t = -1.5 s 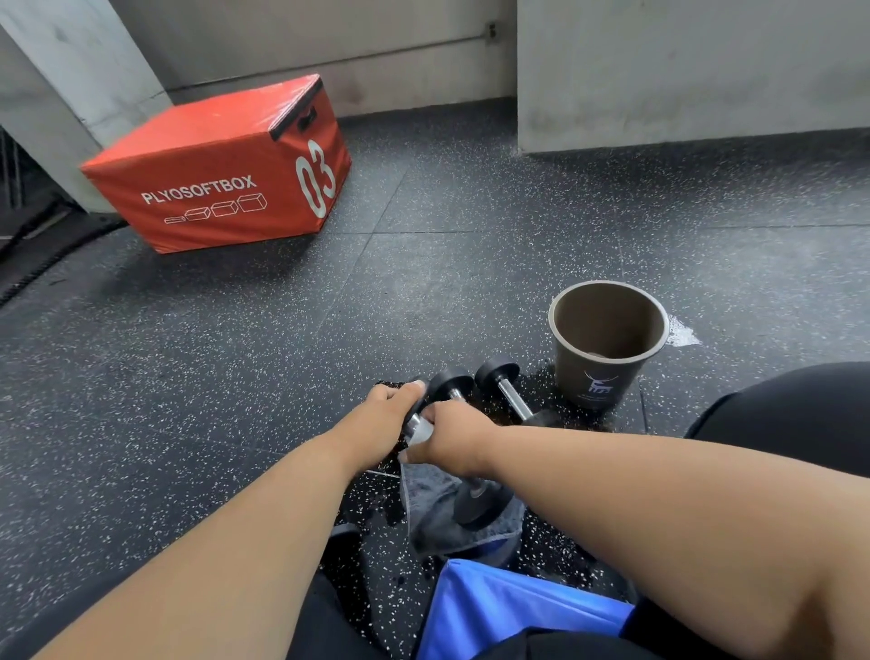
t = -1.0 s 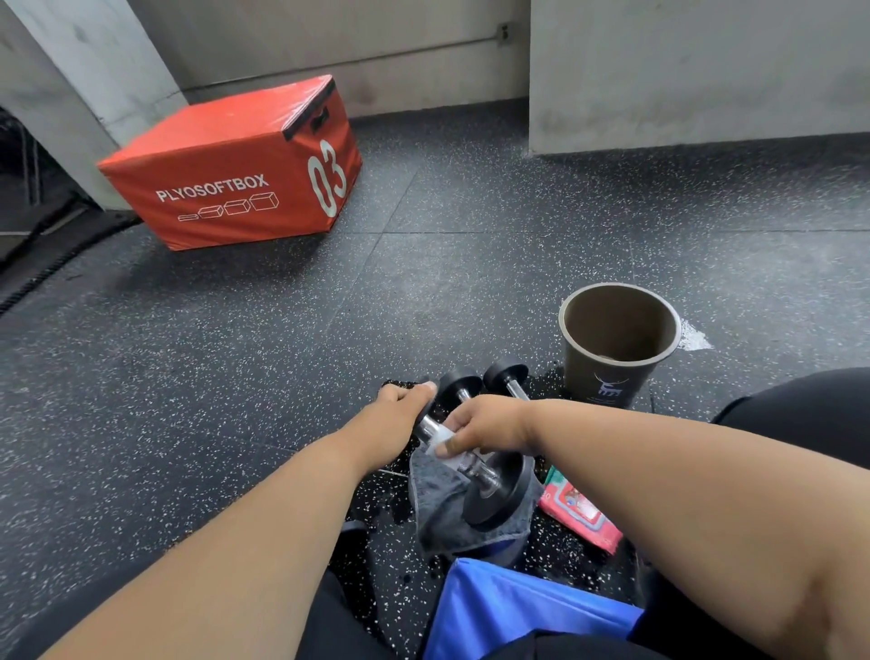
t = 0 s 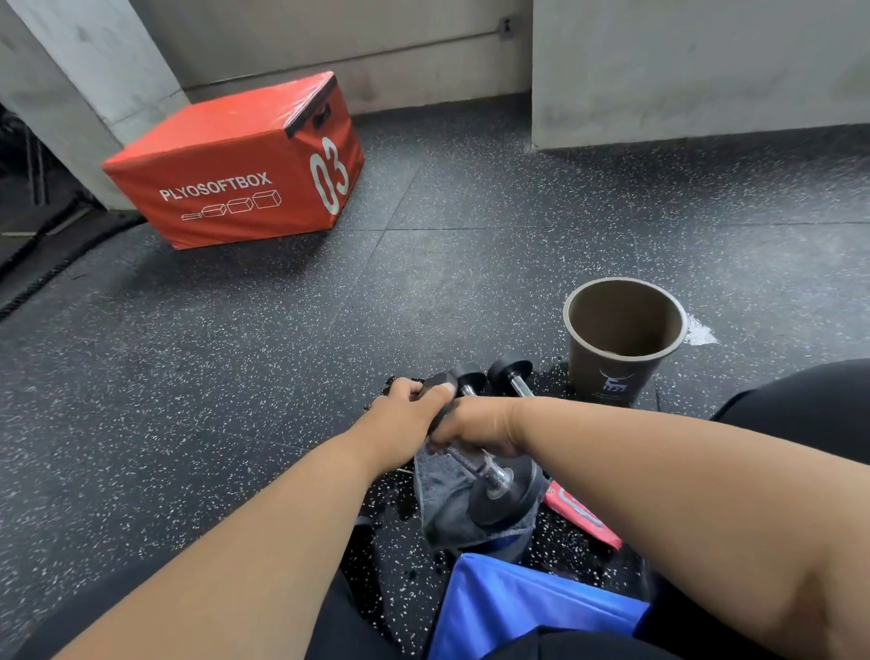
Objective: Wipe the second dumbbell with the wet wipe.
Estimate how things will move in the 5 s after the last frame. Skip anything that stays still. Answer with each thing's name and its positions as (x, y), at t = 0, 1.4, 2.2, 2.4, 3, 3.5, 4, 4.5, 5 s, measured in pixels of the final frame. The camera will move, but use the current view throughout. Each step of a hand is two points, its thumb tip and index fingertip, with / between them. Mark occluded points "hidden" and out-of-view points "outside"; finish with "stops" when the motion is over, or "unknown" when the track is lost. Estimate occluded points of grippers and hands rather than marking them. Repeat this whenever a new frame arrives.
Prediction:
white wet wipe: (443, 442) (439, 428) (448, 445) (451, 442) (462, 448) (457, 449) stops
left hand: (451, 386)/(430, 391) (441, 377)/(420, 398) (429, 377)/(411, 398) (429, 376)/(410, 396) (429, 379)/(410, 399) (426, 374)/(408, 396) (427, 376)/(405, 395) (433, 377)/(413, 395) (432, 375)/(416, 402)
right hand: (435, 451)/(427, 444) (431, 446)/(451, 426) (446, 472)/(451, 422) (448, 471)/(449, 421) (469, 439)/(461, 443) (455, 452)/(461, 434) (455, 453)/(458, 441) (465, 468)/(463, 463) (457, 478)/(459, 465)

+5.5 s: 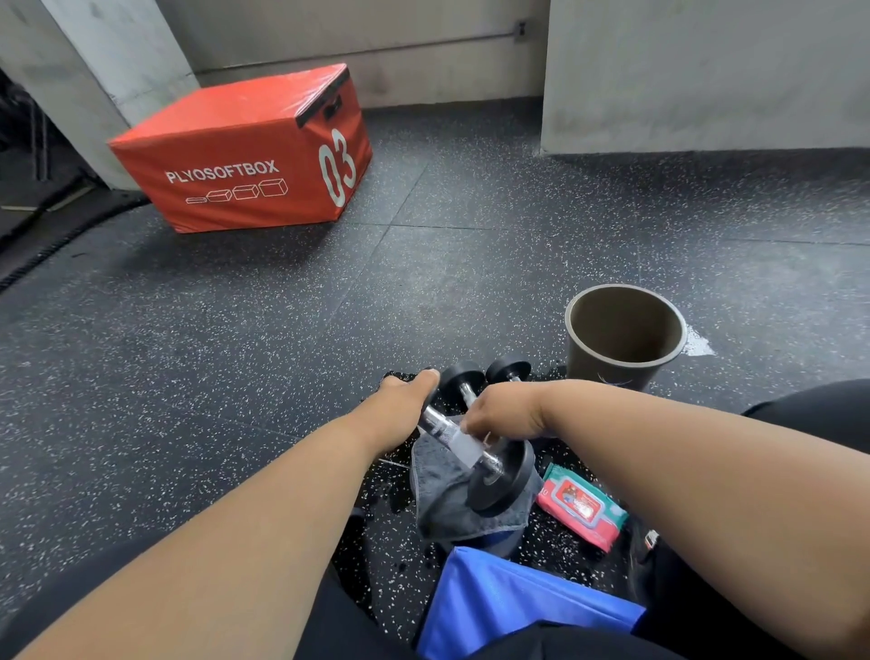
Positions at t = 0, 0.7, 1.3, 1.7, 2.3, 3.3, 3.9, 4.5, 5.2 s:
white wet wipe: (465, 448) (444, 436) (446, 433) (447, 434) (434, 438) (458, 435) stops
right hand: (469, 425)/(469, 435) (442, 453)/(456, 410) (456, 447)/(444, 388) (446, 450)/(433, 405) (428, 463)/(427, 408) (447, 452)/(479, 448) (447, 449)/(486, 455) (464, 415)/(458, 422) (460, 464)/(478, 448)

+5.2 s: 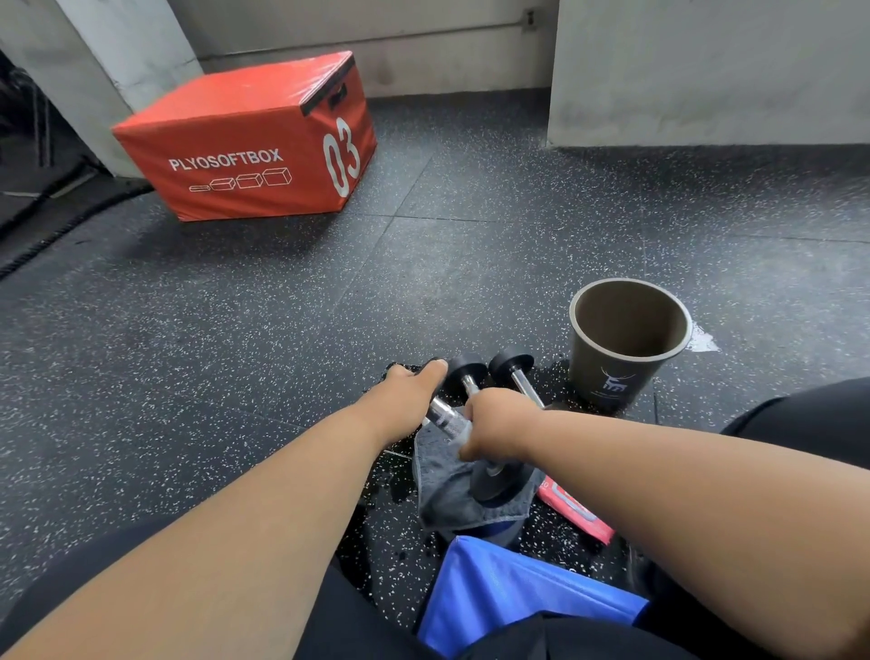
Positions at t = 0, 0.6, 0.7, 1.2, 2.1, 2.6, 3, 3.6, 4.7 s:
white wet wipe: (459, 430) (475, 453) (475, 452) (485, 460) (476, 455) (488, 454) (488, 458) (481, 457) (480, 460)
right hand: (463, 455)/(482, 438) (480, 467)/(498, 445) (477, 464)/(477, 444) (487, 473)/(462, 422) (476, 468)/(457, 426) (495, 450)/(495, 426) (491, 457)/(496, 438) (483, 467)/(495, 443) (478, 467)/(457, 398)

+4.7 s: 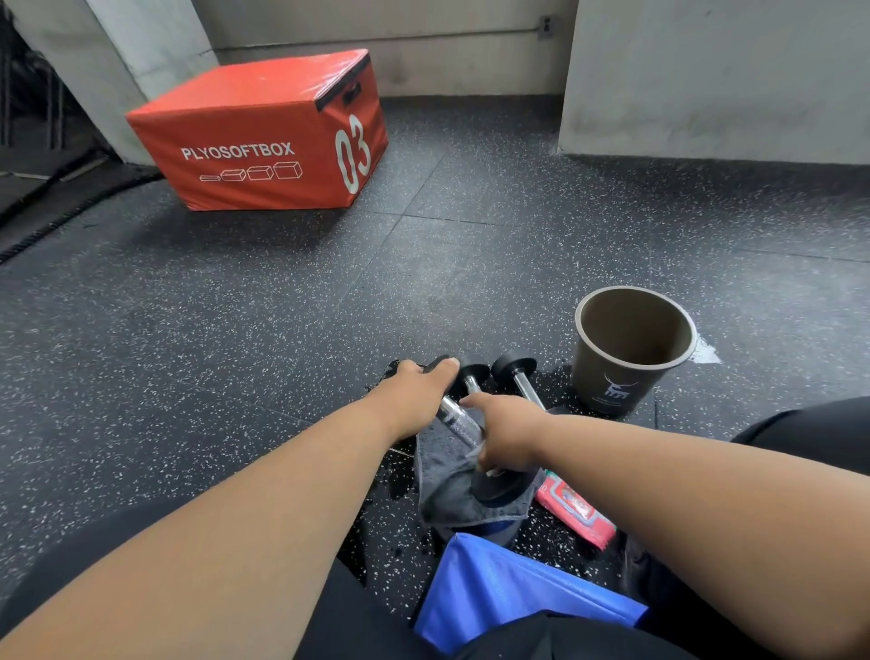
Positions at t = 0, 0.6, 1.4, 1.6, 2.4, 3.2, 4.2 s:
white wet wipe: (483, 459) (480, 476) (493, 462) (492, 463) (488, 464) (497, 468) (491, 460)
left hand: (452, 358)/(421, 372) (465, 363)/(436, 371) (460, 360)/(429, 373) (461, 361)/(428, 371) (473, 361)/(438, 363) stops
right hand: (481, 465)/(462, 396) (454, 477)/(453, 439) (500, 464)/(494, 429) (505, 460)/(501, 434) (505, 471)/(470, 428) (499, 476)/(478, 442) (505, 466)/(476, 436)

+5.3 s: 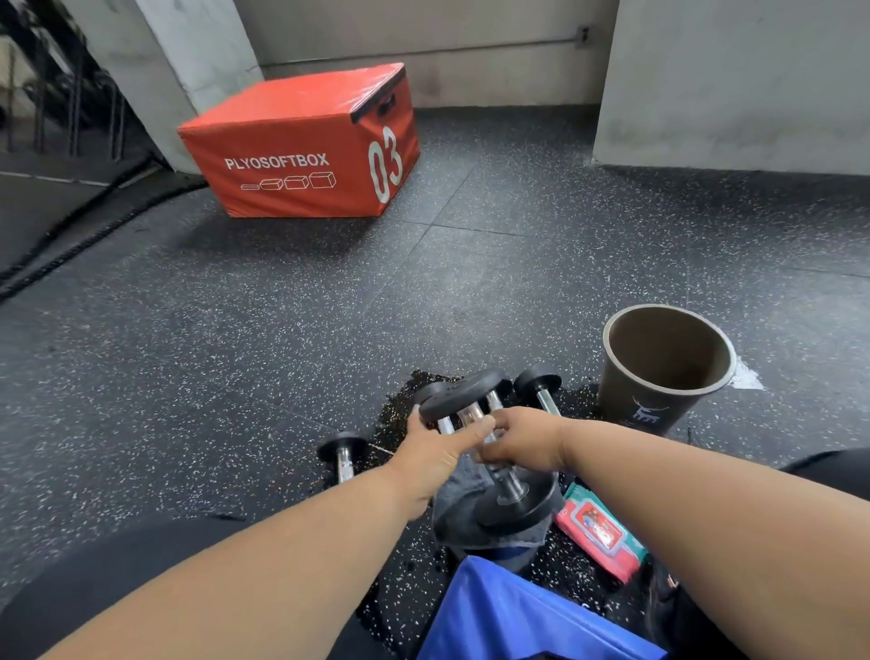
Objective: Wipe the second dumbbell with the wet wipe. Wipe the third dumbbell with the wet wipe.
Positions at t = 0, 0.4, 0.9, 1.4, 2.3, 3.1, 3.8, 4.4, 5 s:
small black dumbbell with chrome handle: (491, 453) (487, 448) (387, 428) (378, 448) (398, 465) stops
thick black dumbbell with chrome handle: (443, 423) (443, 423) (443, 423) (443, 423) (443, 423) (447, 424) (445, 405) (440, 314) (500, 444)
white wet wipe: (492, 435) (505, 436) (511, 404) (497, 394) (488, 401) (498, 402) (494, 390) (496, 328) (514, 390)
left hand: (498, 424)/(440, 418) (474, 396)/(490, 425) (390, 387)/(394, 407) (386, 449)/(382, 449) (401, 452)/(398, 458) (448, 404)/(436, 381) (431, 391)/(432, 386) (413, 291)/(405, 279) (468, 384)/(469, 374)
right hand: (475, 460)/(478, 451) (514, 454)/(489, 438) (498, 393)/(494, 388) (507, 385)/(489, 374) (502, 397)/(486, 390) (505, 395)/(501, 399) (506, 387)/(498, 386) (508, 328)/(506, 325) (520, 381)/(529, 385)

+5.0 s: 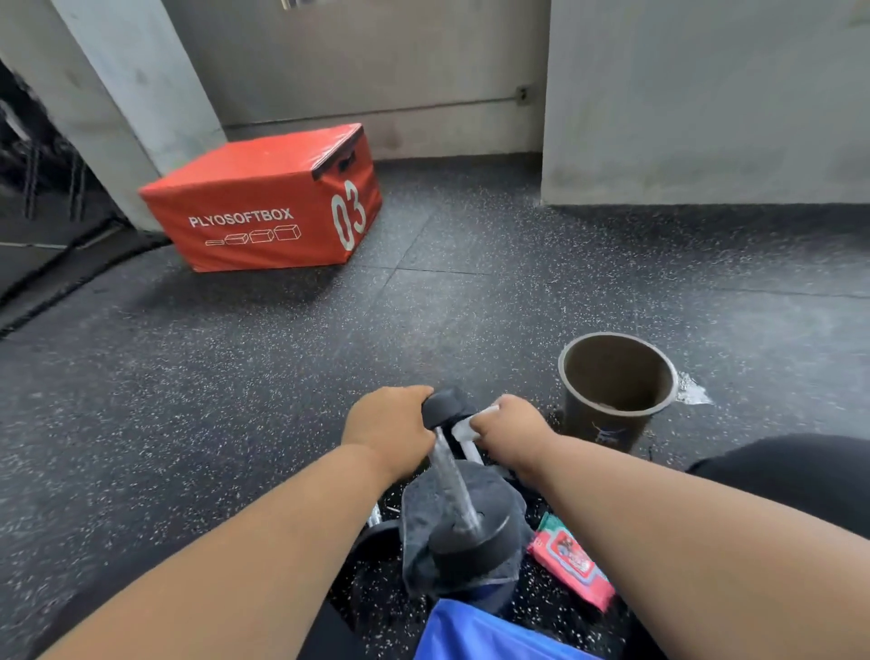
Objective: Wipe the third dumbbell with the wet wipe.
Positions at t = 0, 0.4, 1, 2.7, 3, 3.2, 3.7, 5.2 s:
thick black dumbbell with chrome handle: (453, 483) (445, 488) (438, 489) (434, 496) (442, 493) stops
white wet wipe: (470, 427) (448, 440) (416, 459) (409, 451) (411, 476) (416, 478) hidden (418, 473)
left hand: (425, 426)/(426, 416) (413, 432)/(412, 419) (406, 440)/(404, 417) (419, 411)/(410, 409) (418, 413)/(404, 400) (422, 416)/(408, 401) stops
right hand: (475, 418)/(484, 422) (432, 445)/(432, 448) (408, 454)/(405, 453) (390, 462)/(394, 452) (393, 468)/(393, 463) (395, 472)/(393, 469) (386, 464)/(389, 445) (418, 473)/(421, 474)

